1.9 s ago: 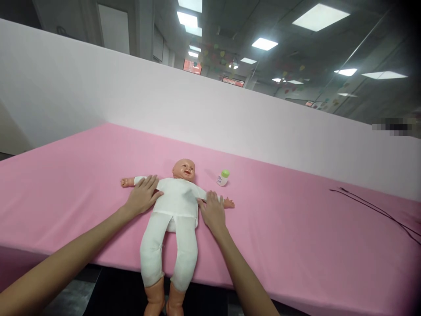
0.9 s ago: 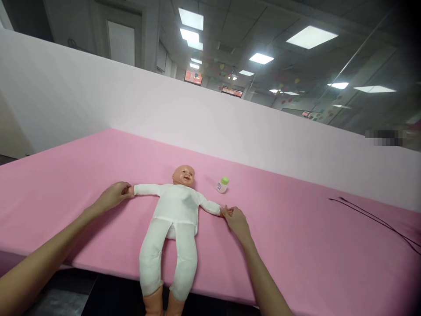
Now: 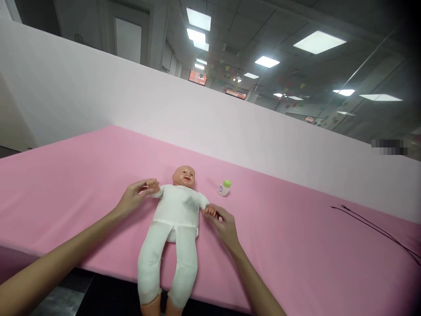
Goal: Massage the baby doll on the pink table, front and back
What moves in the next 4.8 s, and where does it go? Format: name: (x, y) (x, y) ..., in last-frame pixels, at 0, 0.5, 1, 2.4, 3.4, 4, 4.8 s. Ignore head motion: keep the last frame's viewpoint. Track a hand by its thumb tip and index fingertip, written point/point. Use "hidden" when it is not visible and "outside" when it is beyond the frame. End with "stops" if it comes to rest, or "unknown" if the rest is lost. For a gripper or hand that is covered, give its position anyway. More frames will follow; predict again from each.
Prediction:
left hand: (154, 187)/(157, 187) (168, 179)/(165, 186) (158, 195)/(159, 196) (163, 192)/(164, 191) (160, 200)/(153, 198) (171, 182)/(168, 182) (163, 194)/(164, 190)
right hand: (208, 210)/(205, 206) (204, 185)/(202, 187) (203, 213)/(201, 212) (201, 204)/(200, 201) (202, 208)/(203, 209) (202, 196)/(203, 208) unknown

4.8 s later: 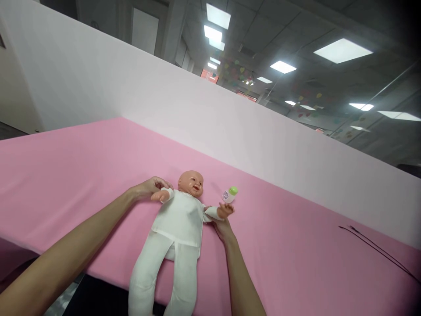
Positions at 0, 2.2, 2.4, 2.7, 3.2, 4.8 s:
baby doll in white onesie: (179, 224) (180, 223) (178, 223) (180, 219) (188, 208) (186, 208)
left hand: (166, 196)/(167, 192) (164, 200)/(177, 196) (163, 205)/(175, 197) (173, 199)/(177, 200) (193, 185)/(198, 175) unknown

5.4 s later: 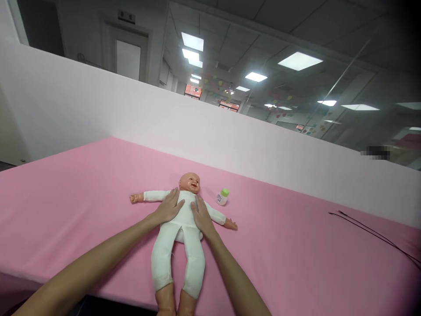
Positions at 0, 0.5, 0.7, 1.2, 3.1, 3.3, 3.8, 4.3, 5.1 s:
left hand: (185, 201)/(180, 190) (192, 206)/(187, 195) (187, 200)/(178, 190) (189, 202)/(182, 192) (144, 281)/(150, 266) (154, 248)/(158, 239) (163, 233)/(165, 233) (156, 242)/(156, 243) (138, 267)/(142, 263)
right hand: (191, 201)/(195, 194) (186, 207)/(189, 196) (193, 200)/(197, 195) (189, 201)/(191, 194) (232, 207)/(231, 212) (227, 198)/(225, 204) (219, 194)/(217, 200) (218, 195)/(216, 201) (221, 200)/(219, 207)

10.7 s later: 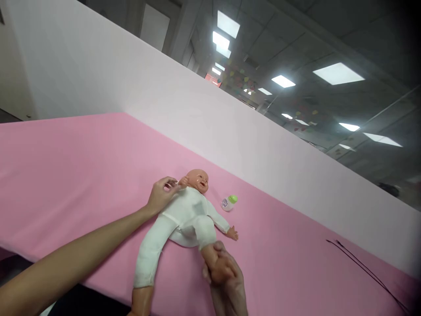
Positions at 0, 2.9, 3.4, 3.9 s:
left hand: (181, 185)/(178, 182) (168, 171)/(165, 177) (177, 182)/(170, 187) (187, 196)/(179, 197)

